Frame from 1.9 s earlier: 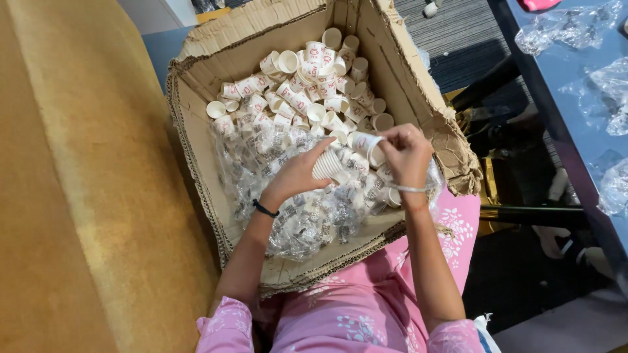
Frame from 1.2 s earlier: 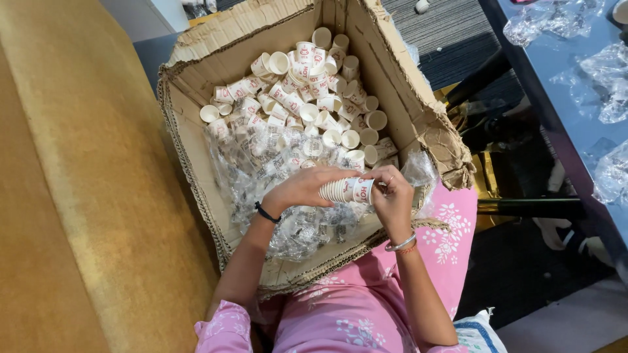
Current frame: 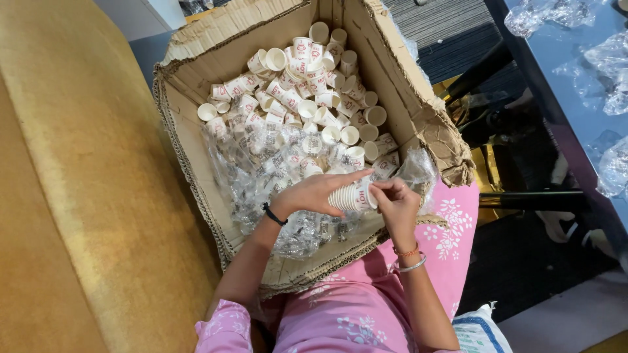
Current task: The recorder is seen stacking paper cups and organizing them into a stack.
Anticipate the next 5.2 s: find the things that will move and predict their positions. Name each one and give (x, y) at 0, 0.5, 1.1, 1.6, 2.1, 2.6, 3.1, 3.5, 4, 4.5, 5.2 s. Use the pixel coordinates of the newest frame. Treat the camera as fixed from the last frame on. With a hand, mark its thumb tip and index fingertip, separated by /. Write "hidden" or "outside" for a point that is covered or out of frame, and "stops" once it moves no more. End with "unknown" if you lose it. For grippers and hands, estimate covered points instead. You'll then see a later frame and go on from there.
tall stack of paper cups: (345, 197) (331, 181) (332, 179) (338, 191) (343, 191) (345, 196) (331, 192) (321, 194) (339, 208) (341, 213) (362, 224)
white paper cup: hidden hidden (370, 157) (376, 192) (365, 192) hidden hidden hidden hidden hidden hidden
white paper cup: hidden hidden hidden hidden hidden hidden hidden (377, 189) (380, 212) (390, 217) hidden
left hand: (341, 217)/(370, 169) (332, 201)/(345, 166) (332, 198)/(344, 161) (337, 211)/(360, 176) (342, 213)/(366, 170) (338, 216)/(367, 174) (324, 213)/(352, 178) (319, 218)/(345, 178) (336, 233)/(363, 190) (337, 236)/(364, 200) (360, 250)/(384, 201)
right hand: (376, 186)/(379, 183) (361, 156)/(359, 151) (384, 153)/(386, 146) (390, 184)/(385, 178) (381, 183)/(378, 177) (364, 185)/(369, 183) (374, 175)/(375, 173) (387, 180)/(385, 175) (398, 204)/(397, 198) (404, 209)/(404, 200) (371, 229)/(366, 203)

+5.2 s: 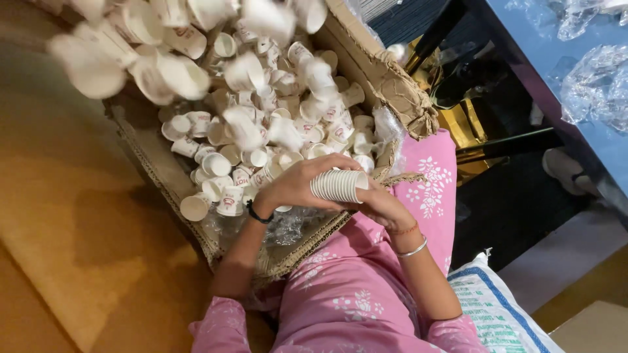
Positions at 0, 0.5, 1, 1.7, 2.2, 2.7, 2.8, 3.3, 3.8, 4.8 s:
tall stack of paper cups: (337, 185) (406, 178) (441, 176) (437, 177) (406, 181) (427, 179) (430, 180) (425, 184) (423, 185) (384, 205)
clear printed plastic sleeve: hidden hidden hidden (215, 195) (322, 151) (318, 155) (309, 152) (303, 156) (298, 155) (292, 138)
left hand: (336, 209)/(353, 156) (306, 191)/(298, 194) (261, 211)/(263, 213) (178, 177)/(179, 175) (285, 112)/(290, 103) (347, 171)/(337, 156) (373, 176)/(348, 158) (363, 162)/(337, 164) (351, 155)/(326, 160) (330, 182)/(330, 177)
right hand: (347, 189)/(341, 166) (426, 170)/(392, 151) (469, 179)/(438, 154) (464, 180)/(434, 157) (436, 181)/(399, 159) (449, 185)/(424, 161) (451, 184)/(427, 158) (451, 186)/(424, 165) (448, 187)/(424, 165) (399, 194)/(381, 178)

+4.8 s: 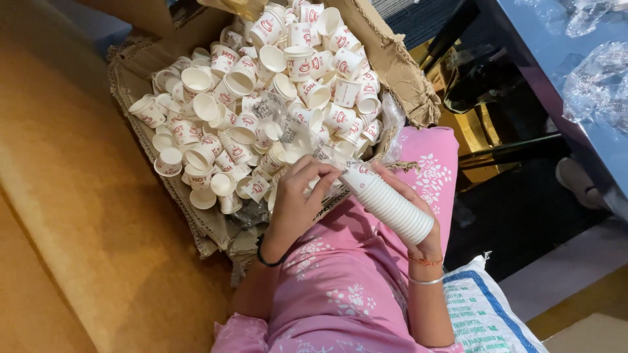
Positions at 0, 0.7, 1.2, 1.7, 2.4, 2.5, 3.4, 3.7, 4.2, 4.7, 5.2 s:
tall stack of paper cups: (387, 202) (382, 204) (384, 194) (392, 183) (402, 177) (407, 186) (429, 216) (561, 229) outside outside outside
clear printed plastic sleeve: (299, 132) (326, 131) (363, 131) (386, 151) (404, 178) (412, 188) (429, 216) (562, 232) outside outside outside
crumpled clear plastic wrappers: (597, 86) (597, 86) (597, 86) (597, 86) (597, 86) (597, 86) (597, 86) (597, 86) (597, 86) outside (597, 16)
left hand: (334, 175)/(335, 170) (340, 180)/(333, 168) (369, 202)/(371, 197) (403, 223)/(407, 216) (399, 233)/(404, 187) (396, 220)/(404, 173) (392, 206)/(392, 196) (401, 211)/(408, 192) (395, 240)/(396, 223) (393, 220)/(394, 207) (380, 214)/(382, 202)
right hand: (402, 192)/(384, 176) (402, 208)/(386, 189) (395, 209)/(403, 194) (395, 202)/(409, 180) (430, 204)/(445, 197) (441, 208)/(448, 201) (435, 247)/(446, 193) (491, 198)/(533, 182) (619, 91)/outside (549, 122)/(575, 109) (540, 75)/(555, 41)

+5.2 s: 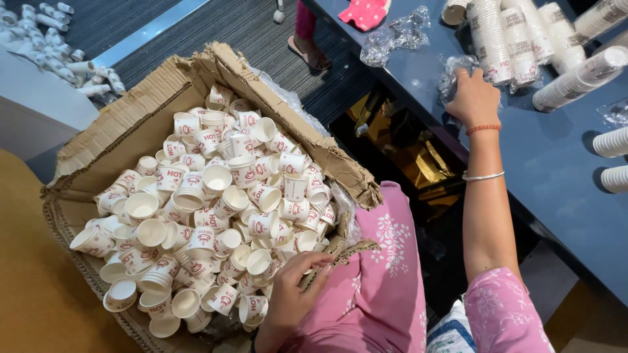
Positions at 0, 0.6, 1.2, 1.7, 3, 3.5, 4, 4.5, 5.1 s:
crumpled clear plastic wrappers: (457, 76) (377, 66) (155, 122) (154, 147) (138, 147) stops
stack of nested paper cups: hidden hidden hidden hidden (233, 262) (272, 249) (271, 251) (267, 255) (259, 242)
short stack of paper cups: hidden hidden hidden hidden (274, 241) (306, 250) (303, 252) (285, 253) hidden
left hand: (327, 272)/(328, 258) (259, 280)/(256, 268) (189, 208)/(159, 193) (208, 228)/(196, 212) (255, 279)/(240, 219) (275, 255)/(277, 226) (277, 261)/(279, 228) (281, 270)/(272, 224) (273, 257)/(266, 225)
right hand: (454, 102)/(457, 72) (400, 83)/(399, 68) (203, 122)/(179, 123) (211, 138)/(186, 139) (283, 237)/(290, 231) (324, 239)/(323, 233) (322, 240)/(319, 235) (304, 240)/(300, 231) (277, 224)/(292, 194)

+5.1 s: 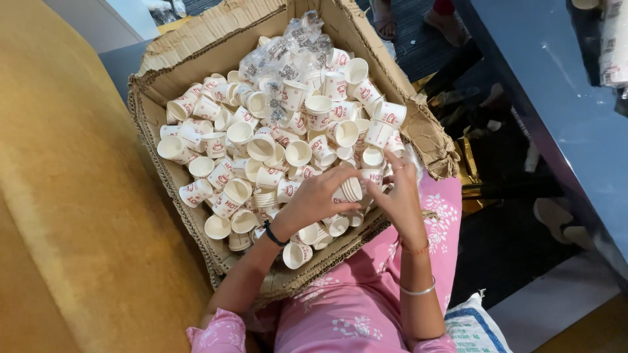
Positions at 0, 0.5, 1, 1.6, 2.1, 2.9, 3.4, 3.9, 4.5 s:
stack of nested paper cups: (346, 190) (351, 187) (342, 187) (349, 189) (336, 178) (322, 169) (335, 181) (334, 183) (344, 188)
white paper cup: hidden hidden hidden hidden (369, 149) (349, 138) hidden hidden hidden
left hand: (358, 207)/(358, 175) (358, 212)/(368, 160) (359, 204)/(358, 173) (356, 211)/(363, 162) (351, 195)/(346, 157) (339, 184)/(321, 136) (347, 195)/(345, 157) (349, 201)/(341, 150) (363, 201)/(345, 167)
right hand: (366, 177)/(385, 151) (361, 202)/(364, 194) (386, 168)/(388, 164) (362, 200)/(361, 195) (369, 166)/(373, 149) (360, 156)/(360, 148) (373, 159)/(375, 149) (364, 183)/(366, 176) (381, 154)/(383, 147)

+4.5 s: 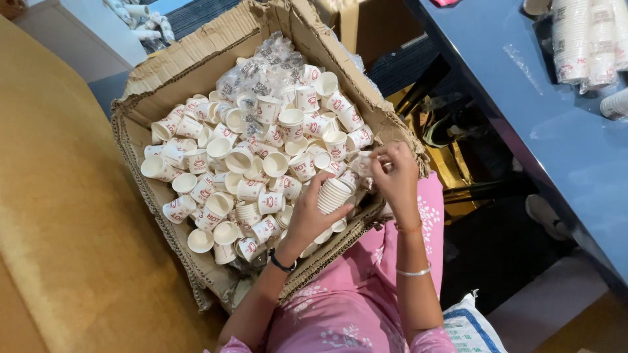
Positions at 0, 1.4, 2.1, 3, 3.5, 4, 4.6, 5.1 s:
stack of nested paper cups: (333, 195) (337, 210) (366, 244) (373, 256) (377, 245) (385, 260) (383, 262) (387, 258)
short stack of paper cups: hidden (363, 171) (459, 253) (465, 272) (471, 274) (438, 276) (418, 268) (434, 274)
left hand: (351, 207)/(332, 174) (356, 221)/(341, 189) (374, 258)/(373, 224) (385, 272)/(381, 234) (394, 263)/(384, 224) (392, 276)/(397, 240) (399, 283)/(402, 243) (391, 275)/(391, 242)
right hand: (368, 160)/(370, 153) (354, 192)/(363, 165) (458, 254)/(465, 243) (466, 272)/(481, 265) (472, 272)/(487, 262) (443, 275)/(452, 264) (431, 269)/(429, 256) (442, 271)/(444, 258)

